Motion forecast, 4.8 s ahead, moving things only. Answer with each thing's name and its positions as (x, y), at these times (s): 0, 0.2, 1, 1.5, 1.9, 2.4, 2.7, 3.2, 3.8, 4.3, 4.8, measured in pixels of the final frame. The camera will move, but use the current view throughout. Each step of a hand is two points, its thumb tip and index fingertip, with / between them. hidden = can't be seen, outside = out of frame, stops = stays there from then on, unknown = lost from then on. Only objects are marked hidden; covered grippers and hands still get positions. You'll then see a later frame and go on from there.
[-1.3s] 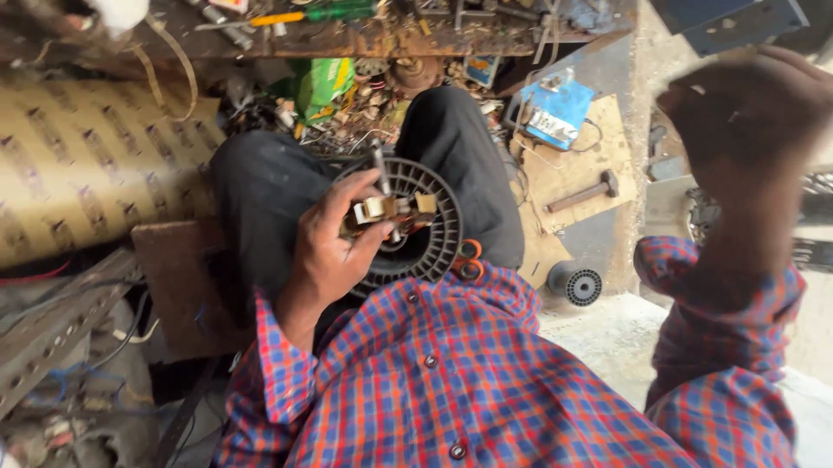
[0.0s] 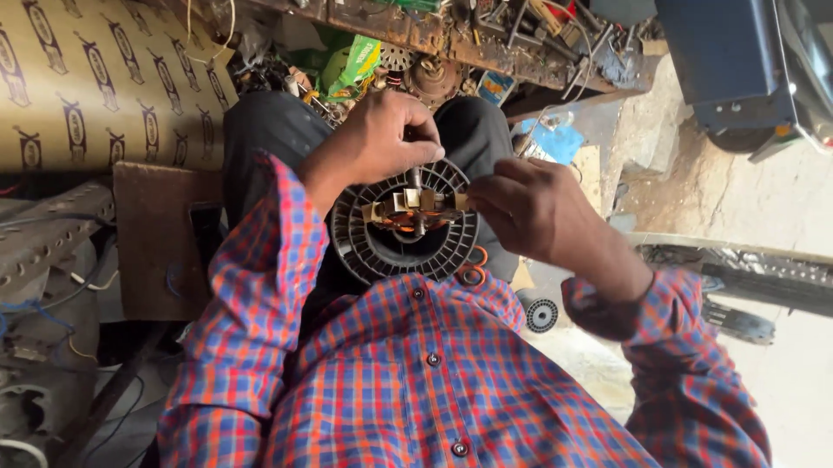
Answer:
left hand: (437, 155)/(429, 150) (442, 264)/(434, 251) (424, 242)/(429, 228) (452, 169)/(444, 155) (419, 164)/(404, 166) (402, 231)/(390, 237) (443, 159)/(430, 146) (408, 229)/(405, 227) (437, 162)/(431, 152) (469, 169)/(457, 154) (406, 239)/(397, 242)
right hand: (487, 199)/(490, 196) (489, 177)/(497, 170) (463, 275)/(456, 261) (472, 278)/(467, 271) (471, 129)/(472, 122) (431, 165)/(428, 155) (477, 178)/(466, 168) (445, 162)/(445, 159) (463, 317)/(453, 304) (511, 139)/(515, 127) (454, 165)/(445, 155)

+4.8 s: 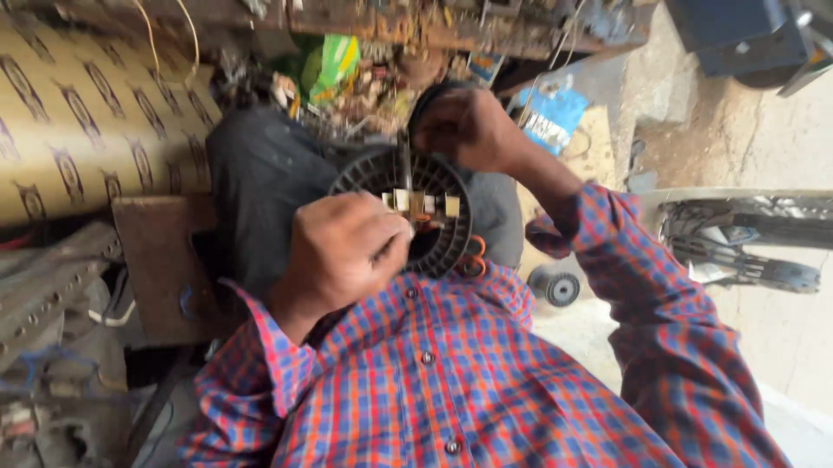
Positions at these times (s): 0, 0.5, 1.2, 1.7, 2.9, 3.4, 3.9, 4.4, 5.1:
metal motor stator with shaft and copper coils: (410, 208) (407, 205) (394, 214) (380, 214) (401, 207) stops
thin copper wire: (461, 140) (452, 156) (443, 172) hidden hidden hidden (429, 246) hidden hidden
left hand: (399, 239)/(390, 243) (421, 237)/(427, 230) (397, 224)/(374, 175) (380, 232)/(365, 184) (418, 161)/(399, 153) (412, 263)/(421, 248) (423, 154)/(411, 147) (425, 161)/(408, 149) (432, 143)/(415, 126)
right hand: (441, 155)/(431, 146) (451, 266)/(454, 261) (531, 109)/(541, 116) (637, 54)/(649, 48) (446, 113)/(437, 107) (440, 211)/(438, 201) (467, 309)/(450, 296) (475, 168)/(456, 157) (467, 99)/(468, 84)

